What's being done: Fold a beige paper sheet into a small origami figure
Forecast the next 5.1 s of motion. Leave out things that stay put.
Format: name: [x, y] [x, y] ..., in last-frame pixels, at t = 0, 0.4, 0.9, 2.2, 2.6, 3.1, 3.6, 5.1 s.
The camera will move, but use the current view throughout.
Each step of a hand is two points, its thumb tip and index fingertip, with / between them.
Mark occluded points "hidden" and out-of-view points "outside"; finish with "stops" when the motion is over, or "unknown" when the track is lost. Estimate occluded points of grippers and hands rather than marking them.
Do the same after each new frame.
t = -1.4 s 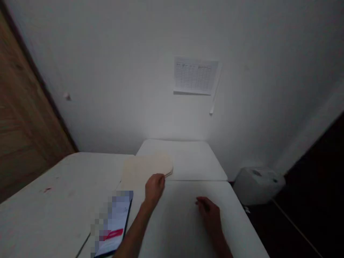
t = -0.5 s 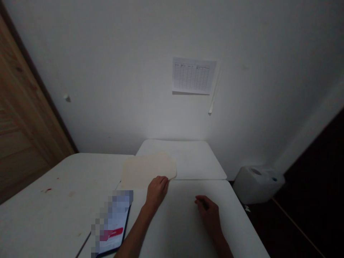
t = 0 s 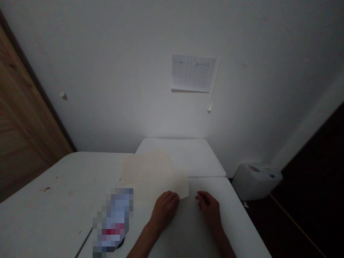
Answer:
beige paper sheet: [159, 184] [167, 200] [172, 204] [182, 199] [183, 194] [183, 202] [186, 211] [185, 210]
left hand: [177, 199]/[179, 200] [184, 219]/[185, 223] [187, 223]/[188, 221] [156, 191]/[153, 187] [154, 190]/[151, 187] [151, 189]/[153, 187] [162, 202]/[165, 197] [165, 214]/[168, 196]
right hand: [199, 195]/[197, 194] [199, 195]/[198, 194] [199, 198]/[200, 194] [212, 193]/[214, 191] [214, 194]/[216, 190] [217, 193]/[216, 190] [210, 199]/[211, 190] [192, 212]/[190, 196]

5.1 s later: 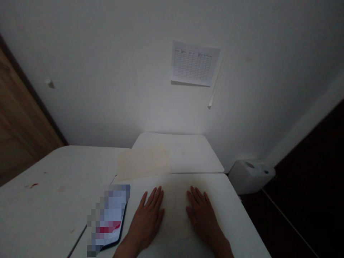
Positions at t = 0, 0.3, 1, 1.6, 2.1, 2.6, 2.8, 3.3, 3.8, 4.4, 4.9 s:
left hand: [162, 210]/[165, 192] [163, 210]/[166, 193] [162, 210]/[165, 193] [162, 209]/[164, 192] [162, 209]/[164, 192] [164, 229]/[172, 211] [167, 243]/[173, 220] [168, 243]/[173, 219] [173, 213]/[177, 199] [182, 207]/[185, 191] [183, 206]/[185, 190]
right hand: [189, 208]/[187, 192] [176, 209]/[173, 193] [171, 208]/[171, 191] [186, 203]/[188, 188] [197, 202]/[198, 188] [174, 235]/[172, 211] [177, 234]/[175, 211] [213, 228]/[212, 208] [213, 213]/[212, 200] [193, 207]/[194, 192] [207, 189]/[208, 180]

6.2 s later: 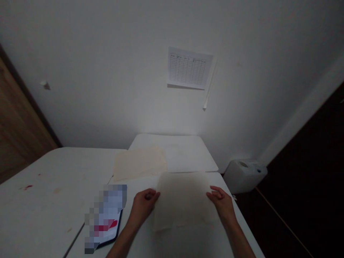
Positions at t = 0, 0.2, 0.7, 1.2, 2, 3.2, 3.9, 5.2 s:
beige paper sheet: [184, 199] [183, 200] [181, 202] [174, 200] [174, 203] [177, 215] [178, 221] [179, 222]
left hand: [161, 192]/[158, 199] [159, 194]/[156, 200] [159, 195]/[158, 200] [160, 193]/[159, 197] [162, 192]/[160, 195] [169, 199]/[164, 207] [164, 193]/[163, 194] [164, 194]/[164, 196]
right hand: [208, 193]/[210, 189] [207, 195]/[210, 190] [205, 191]/[201, 188] [192, 192]/[192, 182] [180, 196]/[181, 184] [181, 191]/[182, 184] [178, 197]/[182, 186] [179, 195]/[182, 186]

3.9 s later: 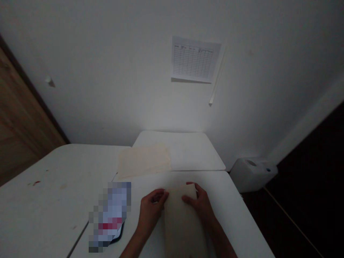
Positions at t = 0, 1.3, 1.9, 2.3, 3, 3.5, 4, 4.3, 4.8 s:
right hand: [184, 196]/[187, 184] [185, 194]/[187, 185] [185, 195]/[188, 184] [185, 195]/[188, 186] [190, 190]/[190, 185] [191, 189]/[190, 190] [192, 188]/[190, 190] [191, 189]/[190, 190] [189, 191]/[189, 193]

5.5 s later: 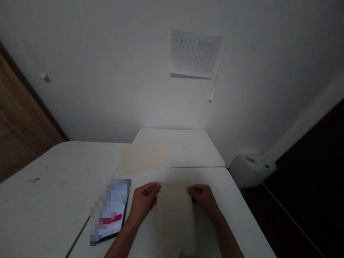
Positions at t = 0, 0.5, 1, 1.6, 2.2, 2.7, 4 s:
beige paper sheet: [176, 217] [179, 212] [177, 207] [177, 204] [178, 198] [176, 197] [176, 190]
left hand: [161, 186]/[161, 188] [166, 188]/[165, 191] [165, 188]/[164, 192] [164, 188]/[164, 192] [166, 190]/[165, 195] stops

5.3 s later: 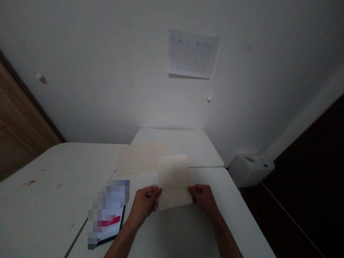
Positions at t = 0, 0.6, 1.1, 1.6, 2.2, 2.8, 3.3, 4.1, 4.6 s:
beige paper sheet: [174, 181] [173, 180] [172, 179] [173, 191] [173, 196] [173, 196] [175, 196] [176, 192] [174, 189]
left hand: [162, 189]/[162, 194] [161, 187]/[161, 192] [161, 187]/[161, 191] [164, 192]/[161, 201] [161, 196]/[159, 204] [156, 193]/[155, 189] [158, 194]/[160, 191] [167, 211]/[167, 203] [167, 207]/[164, 188]
right hand: [188, 187]/[187, 194] [188, 187]/[187, 195] [188, 190]/[189, 196] [192, 187]/[193, 188] [185, 194]/[182, 193] [180, 223]/[183, 193] [180, 227]/[183, 192] [187, 204]/[183, 196] [187, 204]/[183, 195]

